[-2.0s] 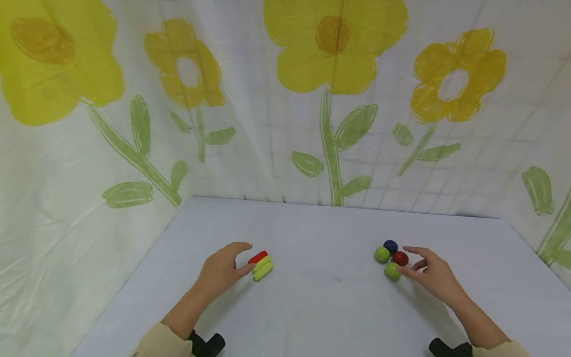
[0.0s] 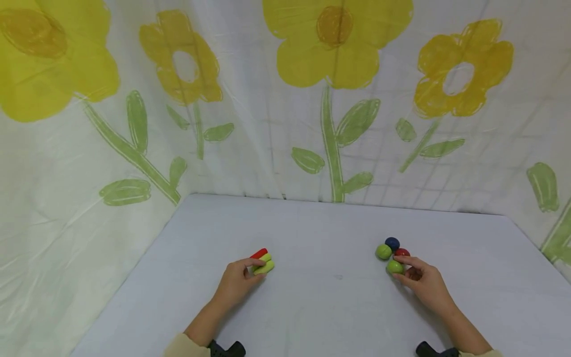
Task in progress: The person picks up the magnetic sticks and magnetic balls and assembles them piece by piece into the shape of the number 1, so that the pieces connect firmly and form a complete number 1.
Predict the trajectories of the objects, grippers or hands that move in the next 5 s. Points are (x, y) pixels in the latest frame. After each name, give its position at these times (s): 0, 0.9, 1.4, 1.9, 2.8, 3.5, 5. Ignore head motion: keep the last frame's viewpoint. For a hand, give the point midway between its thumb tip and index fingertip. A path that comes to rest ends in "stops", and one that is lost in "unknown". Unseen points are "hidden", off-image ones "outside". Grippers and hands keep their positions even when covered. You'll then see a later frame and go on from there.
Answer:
yellow-green magnetic stick: (264, 268) (266, 274) (267, 273) (274, 271) (281, 272) (305, 275) (333, 265)
green magnetic ball: (395, 268) (393, 269) (393, 269) (395, 268) (387, 260) (369, 253) (336, 240)
left hand: (262, 273) (264, 277) (266, 276) (272, 273) (281, 274) (303, 273) (330, 264)
right hand: (392, 268) (390, 268) (389, 269) (392, 267) (384, 260) (365, 253) (333, 239)

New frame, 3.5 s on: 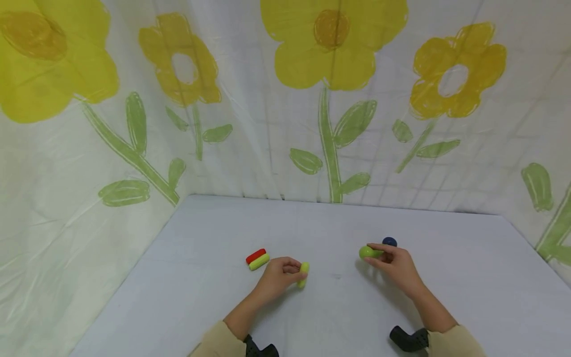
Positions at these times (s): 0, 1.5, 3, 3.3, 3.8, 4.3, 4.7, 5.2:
yellow-green magnetic stick: (303, 275) (331, 265) stops
green magnetic ball: (367, 253) (334, 239) (330, 244) (329, 244) (329, 246) stops
left hand: (301, 273) (328, 264) stops
right hand: (363, 253) (331, 239) (327, 242) (327, 243) (326, 245) stops

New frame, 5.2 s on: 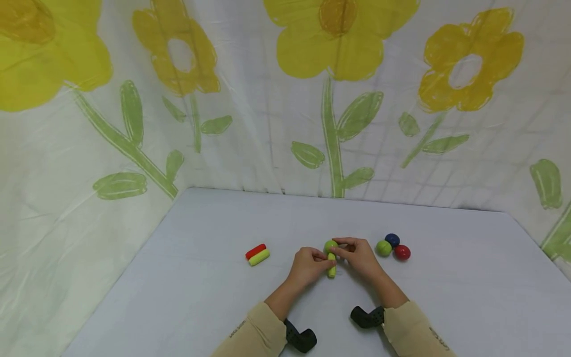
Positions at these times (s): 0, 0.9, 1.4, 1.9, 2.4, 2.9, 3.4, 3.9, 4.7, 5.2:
green magnetic ball: (384, 248) (384, 248) (384, 248) (384, 248) (383, 248) (382, 251) (379, 254) (377, 256) stops
right hand: (328, 245) (339, 239) (354, 240) (371, 242) (378, 246) (378, 250) (375, 253) (371, 254) stops

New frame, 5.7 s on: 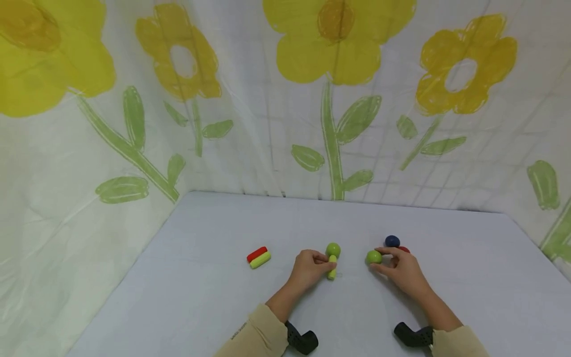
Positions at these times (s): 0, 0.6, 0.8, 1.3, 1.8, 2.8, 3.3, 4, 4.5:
green magnetic ball: (374, 258) (366, 267) (363, 272) (346, 282) (335, 284) (333, 281) stops
left hand: (329, 264) (328, 263) (328, 263) (328, 262) (328, 261) (328, 260) (328, 259) (319, 250) (293, 249)
right hand: (370, 259) (362, 269) (359, 274) (341, 283) (331, 285) (330, 283) stops

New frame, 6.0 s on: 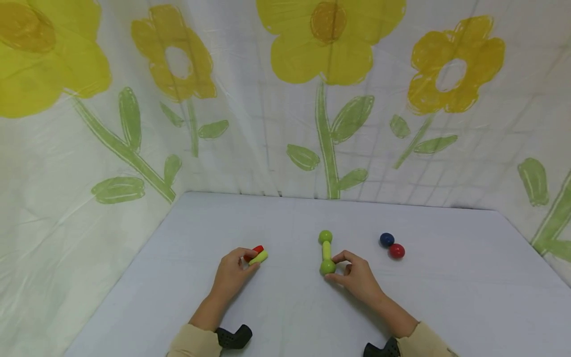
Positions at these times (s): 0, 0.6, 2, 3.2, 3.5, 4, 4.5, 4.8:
yellow-green magnetic stick: (258, 258) (260, 259) (264, 262) (268, 263) (278, 260) (298, 271) (312, 276) (315, 277)
left hand: (253, 260) (255, 262) (260, 265) (263, 265) (274, 264) (295, 272) (309, 278) (311, 278)
right hand: (326, 271) (326, 271) (327, 265) (325, 260) (324, 258) stops

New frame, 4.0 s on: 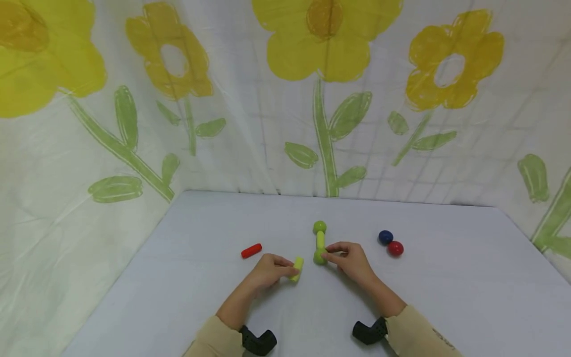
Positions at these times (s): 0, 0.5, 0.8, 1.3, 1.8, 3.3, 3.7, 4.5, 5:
yellow-green magnetic stick: (296, 270) (311, 274) (313, 275) (316, 273) (318, 274) stops
left hand: (293, 270) (307, 276) (309, 277) (312, 274) (315, 275) stops
right hand: (320, 254) (320, 253) (320, 253) (321, 253) (320, 254) (320, 254) (321, 253) (320, 254) (335, 249)

